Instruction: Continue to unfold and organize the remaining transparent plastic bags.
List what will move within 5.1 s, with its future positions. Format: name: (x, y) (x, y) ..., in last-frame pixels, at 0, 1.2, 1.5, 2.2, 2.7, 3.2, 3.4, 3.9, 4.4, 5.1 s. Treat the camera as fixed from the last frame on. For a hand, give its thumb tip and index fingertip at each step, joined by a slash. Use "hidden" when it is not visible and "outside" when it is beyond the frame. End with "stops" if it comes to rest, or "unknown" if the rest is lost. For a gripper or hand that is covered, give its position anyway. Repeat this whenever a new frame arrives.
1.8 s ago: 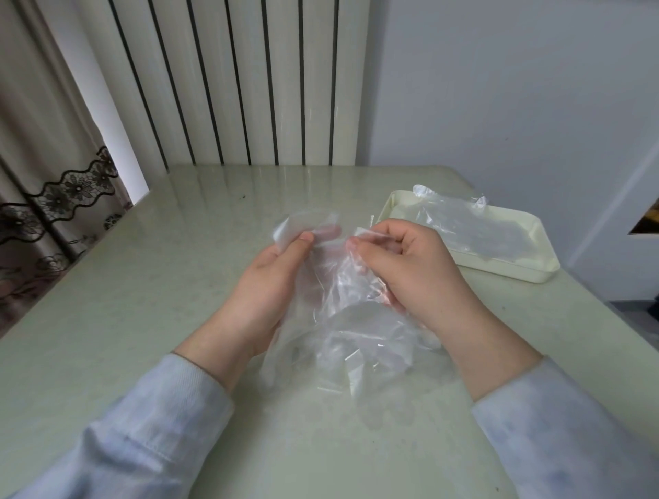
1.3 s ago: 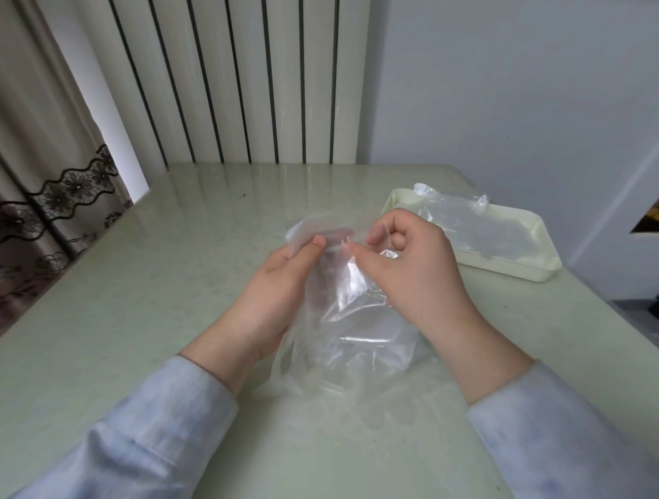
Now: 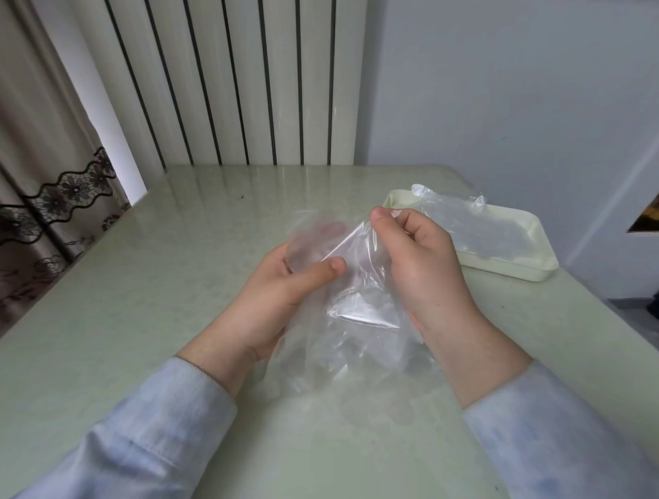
bunch of clear plastic gloves: (338, 303) (335, 301) (335, 300) (332, 302) (336, 307) (311, 282) (291, 272) (280, 274) (265, 262) (290, 268)
left hand: (348, 268)/(346, 230) (314, 228)/(341, 249) (305, 218)/(347, 233) (313, 235)/(343, 242) (356, 278)/(364, 254) (295, 224)/(308, 217) (264, 209)/(281, 200) (263, 204)/(272, 200) (232, 207)/(247, 197) (276, 221)/(290, 219)
right hand: (375, 208)/(380, 236) (351, 238)/(359, 240) (353, 236)/(360, 236) (327, 233)/(341, 236) (353, 225)/(361, 227) (337, 265)/(342, 257) (347, 270)/(352, 262) (365, 303)/(362, 306) (379, 237)/(380, 212) (359, 259)/(352, 239)

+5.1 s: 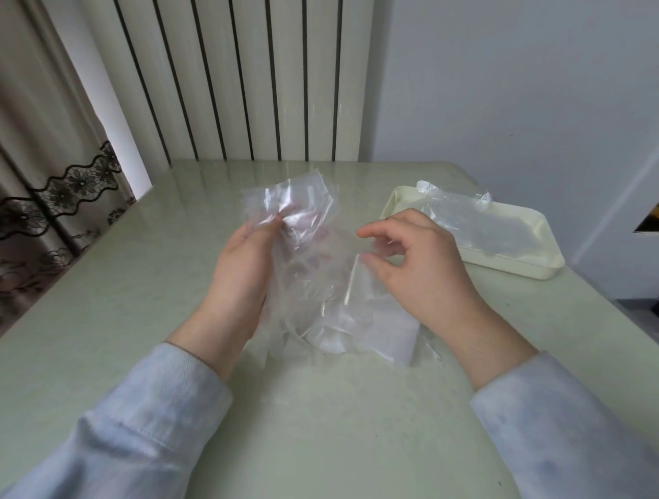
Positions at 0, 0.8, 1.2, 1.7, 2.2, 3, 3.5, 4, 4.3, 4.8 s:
bunch of clear plastic gloves: (295, 262) (326, 277) (332, 284) (334, 288) (321, 276) (280, 252) (295, 262) (311, 273) (311, 270) (302, 270)
left hand: (282, 215)/(295, 214) (308, 239)/(326, 227) (328, 234)/(347, 238) (305, 212)/(349, 232) (306, 221)/(313, 231) (255, 202)/(258, 212) (277, 212)/(279, 223) (298, 227)/(303, 237) (294, 223)/(307, 233) (288, 221)/(295, 226)
right hand: (364, 255)/(358, 234) (364, 223)/(359, 221) (371, 205)/(377, 237) (358, 215)/(386, 207) (356, 236)/(365, 224) (370, 266)/(363, 270) (369, 224)/(400, 256) (390, 288)/(350, 232) (366, 279)/(360, 243) (361, 288)/(355, 278)

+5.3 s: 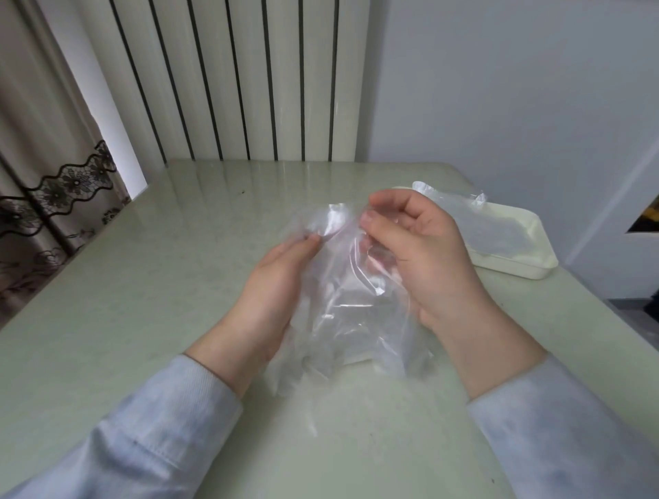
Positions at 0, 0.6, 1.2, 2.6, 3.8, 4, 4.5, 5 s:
bunch of clear plastic gloves: (332, 296) (339, 303) (318, 283) (354, 250) (337, 297) (336, 302) (327, 311) (305, 293)
left hand: (324, 238)/(337, 244) (326, 239)/(345, 252) (300, 226)/(306, 226) (320, 259)/(329, 254) (319, 268)/(319, 258) (313, 260)/(321, 252) (306, 232)/(321, 257) (275, 217)/(291, 208)
right hand: (363, 220)/(370, 204) (359, 223)/(367, 230) (356, 226)/(367, 215) (379, 210)/(381, 200) (351, 255)/(370, 254) (347, 239)/(363, 249) (346, 247)/(353, 248) (358, 271)/(367, 279)

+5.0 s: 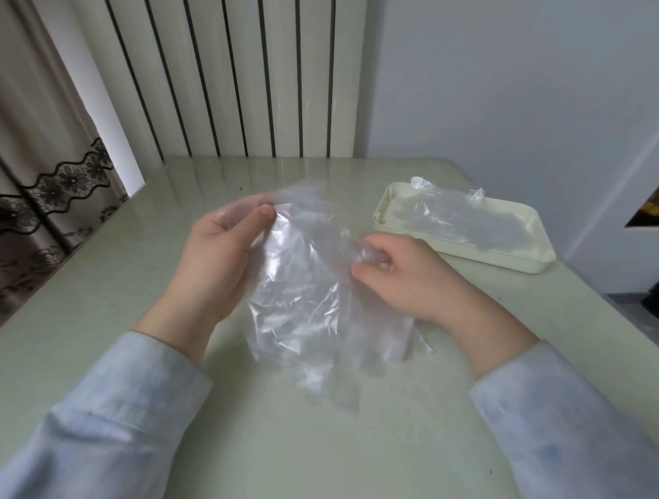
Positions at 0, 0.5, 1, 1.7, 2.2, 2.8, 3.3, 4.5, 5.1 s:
bunch of clear plastic gloves: (304, 288) (315, 303) (328, 291) (327, 289) (300, 271) (287, 260) (289, 262) (286, 271) (296, 279)
left hand: (272, 212)/(289, 203) (309, 231)/(325, 223) (304, 230)/(326, 238) (316, 244)/(326, 241) (294, 228)/(295, 216) (274, 214)/(243, 232) (292, 224)/(299, 218) (291, 230)/(292, 223) (296, 233)/(300, 228)
right hand: (356, 266)/(366, 274) (330, 266)/(330, 231) (343, 241)/(347, 239) (352, 239)/(352, 220) (395, 267)/(362, 255) (371, 236)/(385, 257) (355, 245)/(337, 232) (364, 298)/(322, 275) (347, 244)/(352, 254)

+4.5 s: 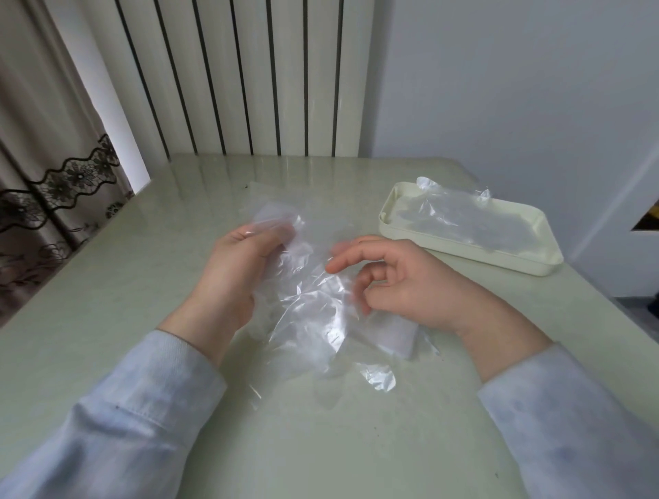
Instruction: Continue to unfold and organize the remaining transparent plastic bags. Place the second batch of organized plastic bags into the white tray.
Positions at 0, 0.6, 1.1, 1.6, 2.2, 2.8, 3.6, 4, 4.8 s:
bunch of clear plastic gloves: (291, 270) (301, 278) (305, 283) (325, 290) (334, 297) (335, 304) (326, 252) (348, 250) (384, 227)
left hand: (297, 228)/(299, 222) (303, 231)/(306, 227) (320, 239)/(316, 235) (333, 249)/(335, 255) (331, 244)/(336, 265) (344, 254)/(349, 272) (317, 190)/(316, 198) (356, 167)/(359, 174) (395, 134)/(397, 153)
right hand: (370, 298)/(328, 274) (355, 243)/(359, 254) (341, 263)/(349, 282) (368, 231)/(377, 249) (370, 221)/(379, 254) (368, 215)/(372, 253) (427, 176)/(349, 225) (496, 208)/(380, 246) (411, 152)/(405, 162)

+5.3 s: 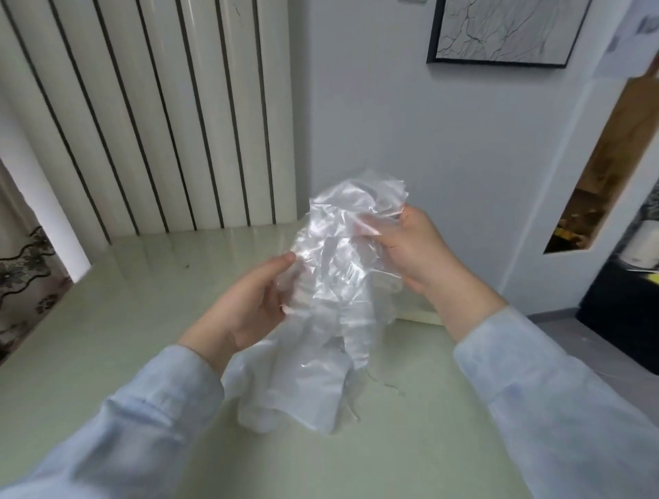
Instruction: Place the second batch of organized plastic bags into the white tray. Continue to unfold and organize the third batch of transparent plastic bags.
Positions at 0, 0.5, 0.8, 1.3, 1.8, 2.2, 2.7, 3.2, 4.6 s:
bunch of clear plastic gloves: (345, 262) (373, 245) (381, 265) (388, 278) (384, 277) (385, 285) stops
translucent white plastic gloves: (293, 381) (293, 381) (293, 381) (293, 381) (293, 381) (293, 381) (301, 373) (299, 359) (290, 365)
left hand: (303, 259)/(310, 271) (349, 240)/(356, 246) (353, 247)/(348, 244) (356, 267)/(362, 260) (376, 282)/(375, 281) (333, 283)/(338, 280) (316, 451)/(329, 378) (290, 361)/(289, 362) (256, 319)/(259, 327)
right hand: (350, 213)/(356, 233) (390, 216)/(391, 217) (407, 251)/(412, 247) (434, 278)/(440, 291) (391, 286)/(396, 282) (362, 299)/(364, 281) (345, 372)/(340, 345) (346, 339)/(320, 325) (303, 316)/(304, 317)

